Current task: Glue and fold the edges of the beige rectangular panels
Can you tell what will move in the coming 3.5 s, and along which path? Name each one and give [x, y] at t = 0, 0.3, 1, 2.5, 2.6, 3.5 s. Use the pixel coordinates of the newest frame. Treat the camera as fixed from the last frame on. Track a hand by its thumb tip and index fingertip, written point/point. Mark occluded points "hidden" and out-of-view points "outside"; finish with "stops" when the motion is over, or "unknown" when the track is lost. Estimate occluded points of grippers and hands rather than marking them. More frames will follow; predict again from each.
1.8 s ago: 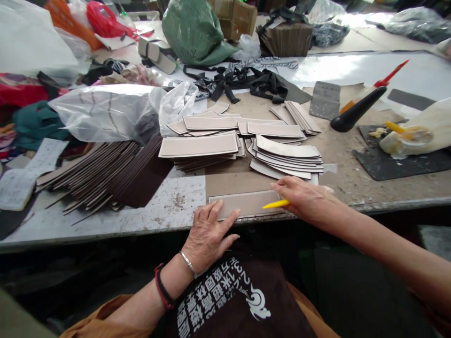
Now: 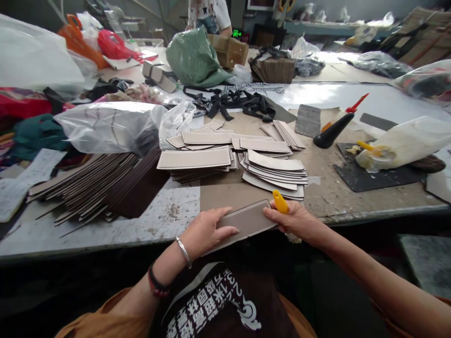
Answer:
yellow-handled glue brush: [282, 206] [278, 198] [318, 153] [385, 171] [387, 171] [285, 199]
beige rectangular insert panel: [240, 223] [238, 233] [204, 138] stops
beige rectangular backing panel: [242, 235] [246, 239] [214, 134] hidden hidden hidden
beige rectangular backing panel: [275, 162] [275, 162] [275, 162] [267, 187] [265, 189] [240, 207]
left hand: [237, 228]/[233, 216] [240, 230]/[235, 237] [210, 121]/[202, 107] [253, 203]/[258, 178] [251, 206]/[255, 180] [222, 228]/[213, 202]
right hand: [262, 209]/[273, 217] [260, 196]/[273, 215] [301, 152]/[301, 164] unknown

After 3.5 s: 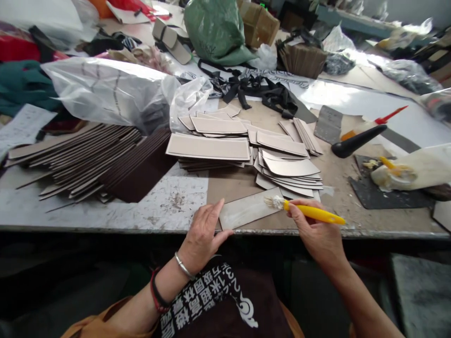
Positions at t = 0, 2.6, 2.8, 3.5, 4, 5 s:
yellow-handled glue brush: [307, 210] hidden [351, 215] [272, 217] [319, 211] [264, 247]
beige rectangular backing panel: [251, 208] [260, 208] [255, 208] stops

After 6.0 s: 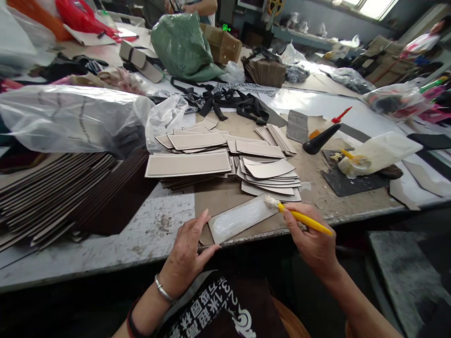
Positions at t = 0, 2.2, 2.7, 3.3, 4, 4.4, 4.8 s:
yellow-handled glue brush: [300, 217] [327, 145] [280, 224] [264, 224] [262, 228] stops
beige rectangular backing panel: [243, 217] [253, 222] [220, 234] [243, 237] stops
beige rectangular insert panel: hidden hidden [254, 223] [242, 225] stops
left hand: [215, 242]/[208, 212] [215, 242]/[213, 209] [216, 246]/[208, 204] [216, 248]/[208, 205] [217, 248]/[214, 214] [217, 247]/[218, 231] [215, 247]/[218, 232]
right hand: [287, 213]/[284, 209] [308, 154]/[308, 156] [277, 233]/[267, 217] [265, 229]/[253, 216] stops

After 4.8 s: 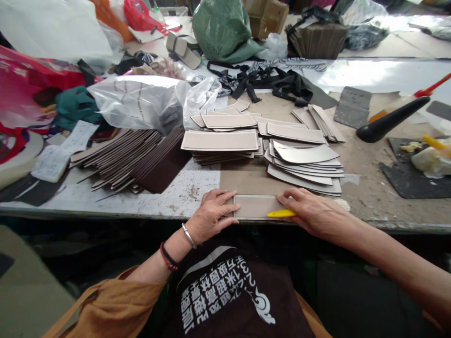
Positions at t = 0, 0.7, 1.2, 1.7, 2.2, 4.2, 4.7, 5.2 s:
yellow-handled glue brush: [285, 213] [285, 212] [322, 229] [307, 226] [308, 222] [320, 199] [314, 189] [300, 169]
beige rectangular backing panel: [261, 218] [263, 217] [271, 219] [268, 218] [267, 218] [269, 215] [262, 217] [248, 219]
beige rectangular insert panel: [261, 207] [262, 206] [270, 207] [267, 207] [266, 207] [268, 205] [259, 207] [240, 212]
left hand: [235, 219]/[239, 208] [259, 237]/[261, 211] [260, 233]/[261, 211] [262, 232]/[263, 211] [263, 233]/[263, 211] [275, 239]/[274, 210] unknown
right hand: [291, 212]/[277, 200] [291, 215]/[278, 203] [333, 219]/[310, 206] [312, 215]/[298, 202] [318, 216]/[296, 200] [309, 203]/[305, 203] unknown

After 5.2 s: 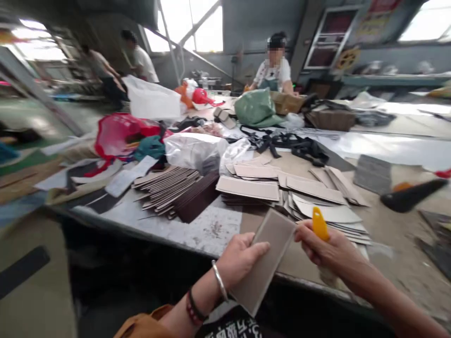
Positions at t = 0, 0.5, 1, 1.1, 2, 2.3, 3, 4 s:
yellow-handled glue brush: [321, 230] [309, 234] [291, 256] [287, 255] [268, 248] [285, 232] [387, 220] [412, 271]
beige rectangular backing panel: [270, 269] [281, 275] [268, 226] [268, 227] [255, 224] [251, 184] [252, 180] [252, 180]
beige rectangular insert panel: [263, 260] [271, 269] [259, 226] [258, 227] [247, 224] [242, 181] [250, 175] [250, 175]
beige rectangular backing panel: [330, 212] [330, 212] [330, 212] [330, 212] [330, 212] [330, 212] [332, 212] [312, 257]
left hand: [279, 245]/[276, 253] [281, 244]/[280, 249] [257, 207]/[260, 211] [255, 205]/[259, 211] [251, 204]/[249, 208] [258, 168]/[254, 166] [312, 218]/[316, 203] [285, 270]/[284, 240]
right hand: [298, 229]/[300, 245] [286, 227]/[297, 245] [269, 261]/[282, 282] [267, 259]/[277, 277] [251, 245]/[262, 263] [272, 225]/[279, 244] [372, 217]/[379, 229] [385, 259]/[393, 278]

